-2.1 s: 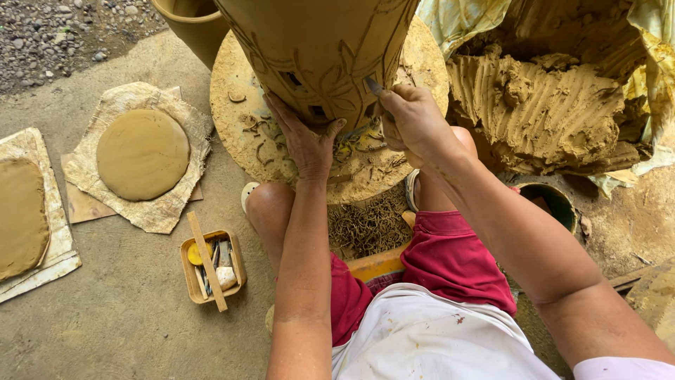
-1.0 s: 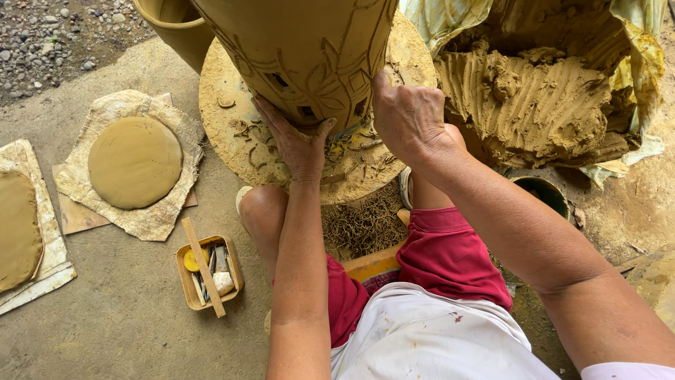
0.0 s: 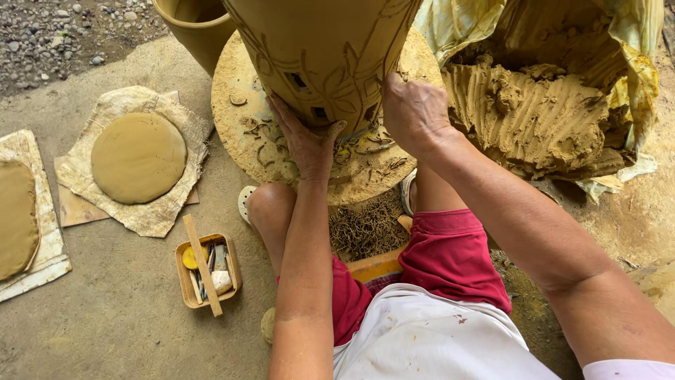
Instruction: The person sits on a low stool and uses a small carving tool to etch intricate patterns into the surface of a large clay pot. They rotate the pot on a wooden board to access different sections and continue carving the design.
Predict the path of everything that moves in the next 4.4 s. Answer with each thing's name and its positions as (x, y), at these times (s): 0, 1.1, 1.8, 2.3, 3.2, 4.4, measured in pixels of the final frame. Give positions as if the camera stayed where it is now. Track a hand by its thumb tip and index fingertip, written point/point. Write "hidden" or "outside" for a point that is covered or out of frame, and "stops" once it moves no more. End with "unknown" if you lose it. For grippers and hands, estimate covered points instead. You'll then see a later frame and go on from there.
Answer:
right hand: (401, 92)/(401, 93) (404, 98)/(411, 107) (407, 104)/(407, 99) (401, 101)/(402, 93) (409, 102)/(409, 94) (397, 91)/(400, 99)

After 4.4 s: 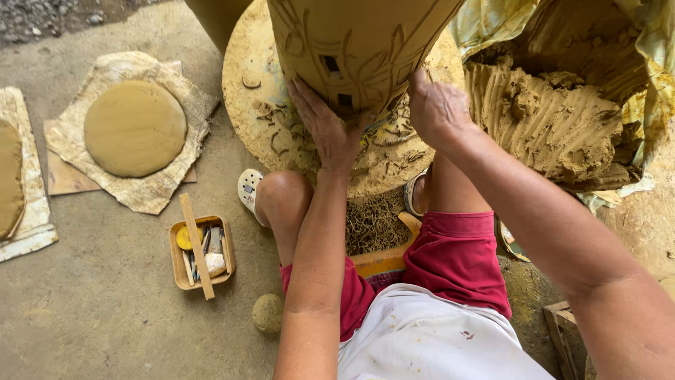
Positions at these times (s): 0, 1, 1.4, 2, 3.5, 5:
small metal carving knife: (415, 74) (414, 90) (411, 83) (406, 72) (434, 106) (414, 138)
left hand: (376, 108)/(294, 79) (379, 108)/(300, 77) (378, 107)/(301, 78) (372, 105)/(303, 79) (372, 113)/(298, 79) (408, 142)/(388, 112)
right hand: (423, 84)/(425, 93) (424, 107)/(424, 113) (426, 100)/(426, 108) (420, 90)/(421, 84) (442, 97)/(449, 101) (427, 137)/(429, 133)

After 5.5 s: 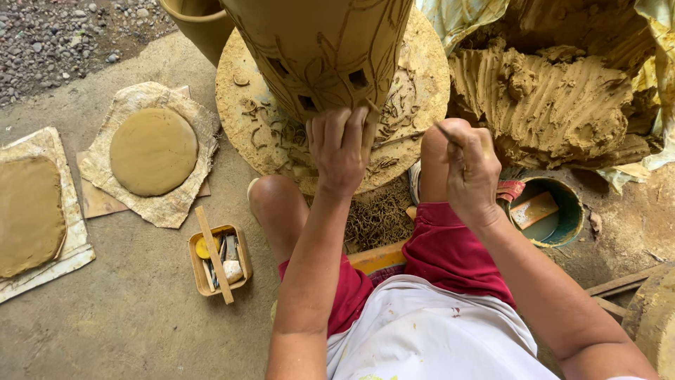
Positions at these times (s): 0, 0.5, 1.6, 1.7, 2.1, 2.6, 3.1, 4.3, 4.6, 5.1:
small metal carving knife: (447, 134) (379, 96) (365, 88) (369, 81) (360, 166) (360, 93) (354, 78) (374, 88) (375, 88) (374, 124)
small rectangular clay cutout: (371, 116) (343, 173) stops
left hand: (375, 116)/(361, 114) (338, 177)/(315, 164) (323, 176)/(318, 157) (324, 172)/(317, 155) (356, 165)/(355, 160) (324, 183)/(312, 158) (333, 181)/(312, 154) (327, 180)/(305, 154) (327, 183)/(305, 155) (329, 156)/(319, 157)
right hand: (450, 140)/(445, 125) (401, 107)/(398, 116) (365, 92)/(369, 103) (380, 89)/(377, 102) (367, 171)/(373, 172) (364, 104)/(372, 113) (358, 84)/(366, 86) (384, 104)/(387, 100) (386, 102)/(386, 95) (388, 136)/(391, 148)

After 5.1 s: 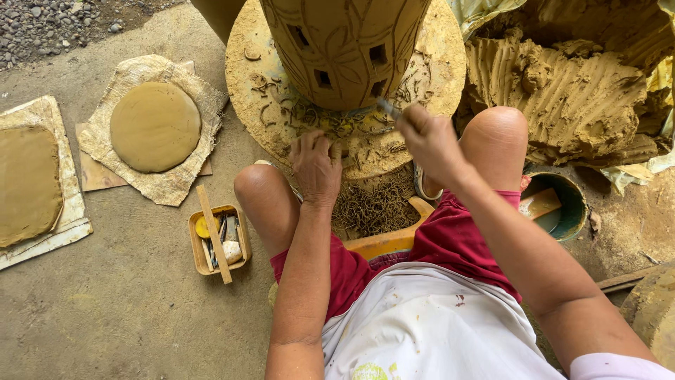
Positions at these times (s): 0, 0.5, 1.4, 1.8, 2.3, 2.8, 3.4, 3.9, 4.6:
large carved clay pot: (345, 44) (345, 44) (337, 41) (344, 46) (333, 45) (333, 45) (333, 45) (333, 45) (334, 29)
small metal carving knife: (390, 110) (379, 158) (434, 113) (366, 111) (345, 97) (343, 86) (355, 100) (367, 172) (432, 132)
left hand: (341, 142)/(332, 142) (349, 149)/(355, 154) (320, 168)/(286, 140) (330, 173)/(292, 148) (322, 176)/(290, 152) (325, 175)/(293, 152) (328, 170)/(304, 162) (350, 169)/(348, 173) (337, 179)/(306, 145)
right hand: (404, 122)/(407, 135) (387, 161)/(392, 165) (438, 121)/(436, 124) (368, 119)/(364, 128) (351, 97)/(350, 101) (350, 83)/(349, 88) (361, 110)/(357, 122) (384, 173)/(386, 175) (434, 137)/(427, 146)

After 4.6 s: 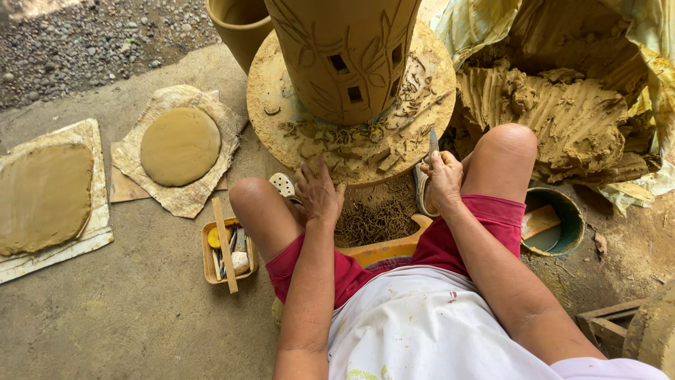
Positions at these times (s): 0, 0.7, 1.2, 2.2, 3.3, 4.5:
large carved clay pot: (344, 53) (341, 45) (344, 50) (348, 54) (339, 43) (339, 36)
small metal carving knife: (433, 146) (431, 147) (427, 148) (417, 155) (396, 68) (405, 44)
left hand: (345, 187)/(318, 154) (353, 187)/(332, 158) (356, 187)/(331, 147) (363, 189)/(342, 141) (380, 174)/(343, 134) (357, 130)/(300, 94)
right hand: (435, 150)/(429, 158) (434, 153)/(429, 157) (429, 154)/(423, 160) (419, 159)/(412, 167) (400, 83)/(409, 93) (411, 59)/(420, 72)

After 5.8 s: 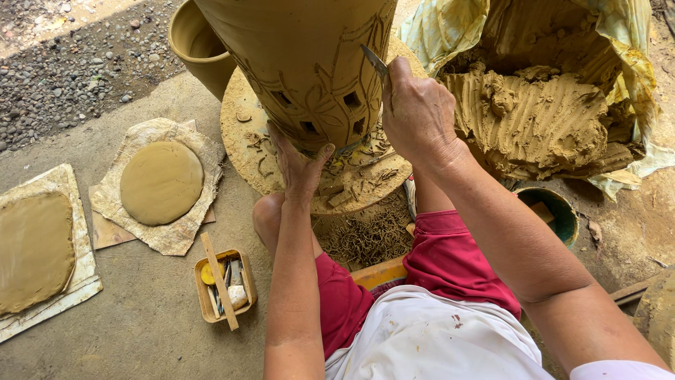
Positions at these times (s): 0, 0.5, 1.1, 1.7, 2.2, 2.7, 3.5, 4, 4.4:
small metal carving knife: (377, 62) (373, 52) (373, 48) (370, 48) (365, 61) (363, 65) (387, 79) (371, 62) (374, 51)
left hand: (336, 147)/(270, 121) (337, 146)/(273, 116) (335, 144)/(275, 113) (334, 145)/(276, 113) (335, 145)/(275, 113) (335, 142)/(275, 113) (337, 147)/(279, 117) (335, 154)/(281, 118) (336, 155)/(285, 120)
right hand: (390, 75)/(396, 85) (389, 66)/(399, 74) (380, 54)/(392, 63) (389, 60)/(385, 66) (380, 73)/(371, 67) (380, 77)/(379, 77) (399, 93)/(412, 108) (381, 78)/(392, 88) (382, 66)/(393, 79)

